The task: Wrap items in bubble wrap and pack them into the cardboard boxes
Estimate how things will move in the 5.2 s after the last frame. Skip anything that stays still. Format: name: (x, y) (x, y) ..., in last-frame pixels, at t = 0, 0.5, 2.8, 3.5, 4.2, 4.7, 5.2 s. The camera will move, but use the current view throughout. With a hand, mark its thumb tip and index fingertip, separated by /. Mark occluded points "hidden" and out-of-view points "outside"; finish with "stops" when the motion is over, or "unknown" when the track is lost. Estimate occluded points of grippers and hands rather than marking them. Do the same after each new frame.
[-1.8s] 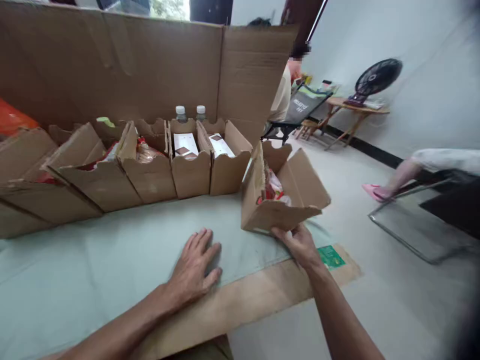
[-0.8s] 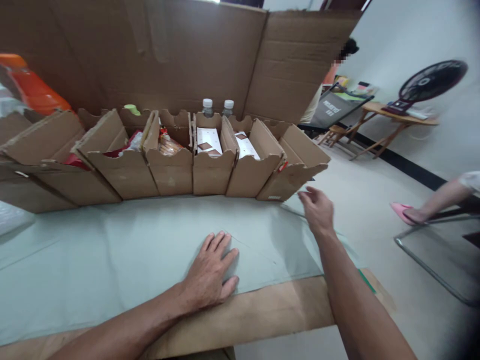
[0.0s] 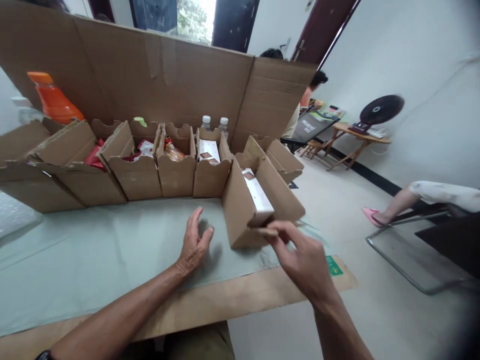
cardboard box with white carton: (259, 198) (307, 272) (202, 189) stops
bubble wrap sheet: hidden hidden (121, 282) outside outside stops
long bubble wrap strip: hidden hidden hidden hidden outside (116, 284) (149, 288)
left hand: (209, 228)/(203, 206) (236, 267)/(240, 232) (97, 318)/(112, 314) outside outside (85, 285)/(89, 275) (105, 281)/(124, 282)

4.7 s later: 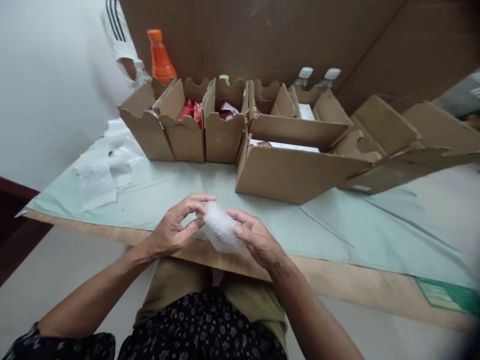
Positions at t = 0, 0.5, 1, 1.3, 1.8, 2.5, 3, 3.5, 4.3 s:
long bubble wrap strip: (222, 228) (239, 241) (226, 236) (243, 217) (244, 230) (249, 229) (248, 231) (223, 223) (212, 205)
left hand: (205, 220)/(208, 214) (207, 223)/(220, 228) (187, 223)/(204, 218) (167, 199)/(182, 195) (174, 223)/(192, 213) (208, 227)/(214, 209) (187, 210)/(184, 211) (207, 186)/(209, 165) (201, 222)/(203, 202)
right hand: (234, 221)/(220, 212) (285, 252)/(280, 247) (262, 244)/(248, 239) (320, 241)/(317, 242) (348, 248)/(331, 239) (342, 257)/(336, 245) (309, 248)/(308, 248) (234, 277)/(226, 254) (228, 248)/(215, 233)

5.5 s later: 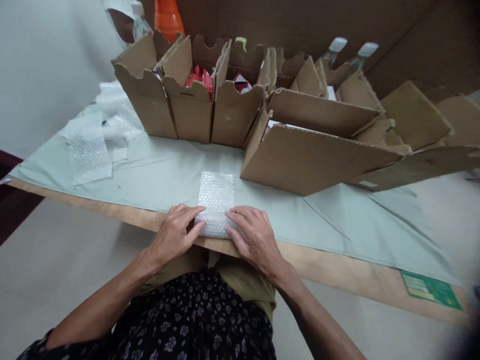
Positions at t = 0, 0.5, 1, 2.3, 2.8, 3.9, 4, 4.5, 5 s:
cardboard box with white carton: (319, 148) (319, 148) (319, 148) (319, 148) (318, 150) (244, 158) (285, 157) (398, 214) (399, 213)
long bubble wrap strip: (215, 205) (214, 210) (219, 211) (459, 120) (356, 160) (311, 167) (356, 174) hidden hidden
left hand: (201, 219)/(206, 209) (203, 217)/(207, 205) (194, 220)/(184, 199) (284, 154)/(289, 152) (283, 153)/(287, 151) unknown
right hand: (229, 228)/(222, 217) (231, 224)/(226, 212) (233, 218)/(225, 210) outside (365, 150)/(365, 167) (295, 216)/(306, 190) (321, 213)/(329, 199) (377, 278)/(434, 269) unknown

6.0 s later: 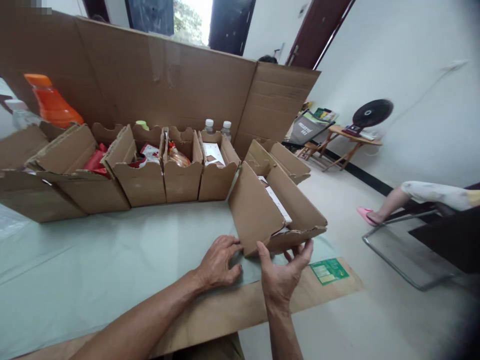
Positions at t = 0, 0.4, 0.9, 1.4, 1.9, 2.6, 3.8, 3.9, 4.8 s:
cardboard box with white carton: (274, 210) (261, 188) (254, 174) stops
cardboard box with white carton: (217, 166) (217, 166) (217, 166) (220, 166) (253, 247) (195, 206) (179, 198) stops
left hand: (237, 269)/(246, 250) (234, 263)/(239, 265) (233, 263)/(242, 263) (236, 263)/(241, 259) (181, 267)/(183, 260) (156, 231)/(151, 216) outside outside unknown
right hand: (259, 243)/(311, 239) (248, 207)/(285, 200) (234, 212)/(242, 196) (220, 177)/(216, 166) (284, 301)/(277, 282) (223, 231)/(225, 221) (210, 223)/(213, 218) (210, 223)/(214, 219) (225, 218)/(229, 201)

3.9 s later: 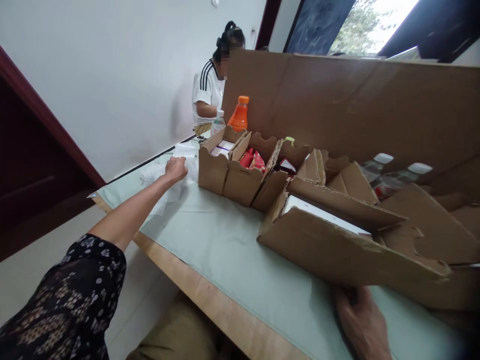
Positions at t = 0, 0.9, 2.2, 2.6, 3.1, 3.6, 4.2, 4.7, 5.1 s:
bubble wrap strip: (176, 172) (188, 178) (295, 320) (296, 322) (288, 331) outside (296, 338) (293, 335) (289, 329)
left hand: (192, 165)/(189, 161) (167, 163)/(172, 155) (261, 311)/(274, 302) (259, 320)/(269, 302) (235, 284)/(230, 287) (276, 306)/(301, 303) (270, 356)/(281, 332) outside/(287, 337) (271, 349)/(279, 339)
right hand: (337, 286)/(340, 284) (382, 304)/(389, 283) (325, 353)/(314, 324) outside outside outside outside outside outside/(307, 354)

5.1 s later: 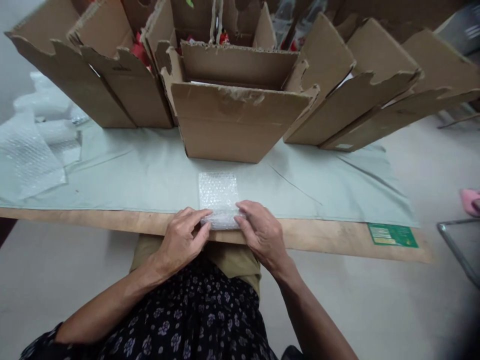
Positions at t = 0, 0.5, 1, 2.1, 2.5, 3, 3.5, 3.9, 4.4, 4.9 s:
cardboard box with white carton: (236, 110) (236, 110) (236, 110) (236, 110) (238, 99) (242, 91) (238, 89) (240, 109) (166, 125) (250, 171)
bubble wrap strip: (220, 203) (221, 203) (220, 194) (350, 127) (296, 87) (279, 95) (284, 96) (282, 100) (245, 119) (305, 171)
left hand: (208, 222)/(214, 213) (205, 226)/(211, 217) (204, 202)/(204, 193) (200, 126)/(201, 82) (197, 106)/(205, 88) (199, 99)/(208, 97) (181, 111)/(183, 77) (197, 145)/(179, 112) (152, 184)/(127, 151) (200, 214)/(185, 185)
right hand: (240, 219)/(232, 211) (229, 222)/(220, 218) (233, 209)/(227, 203) (362, 124)/(398, 67) (313, 76)/(309, 71) (276, 94)/(275, 101) (325, 69)/(319, 81) (275, 141)/(282, 121) (241, 169)/(254, 143) (289, 202)/(297, 191)

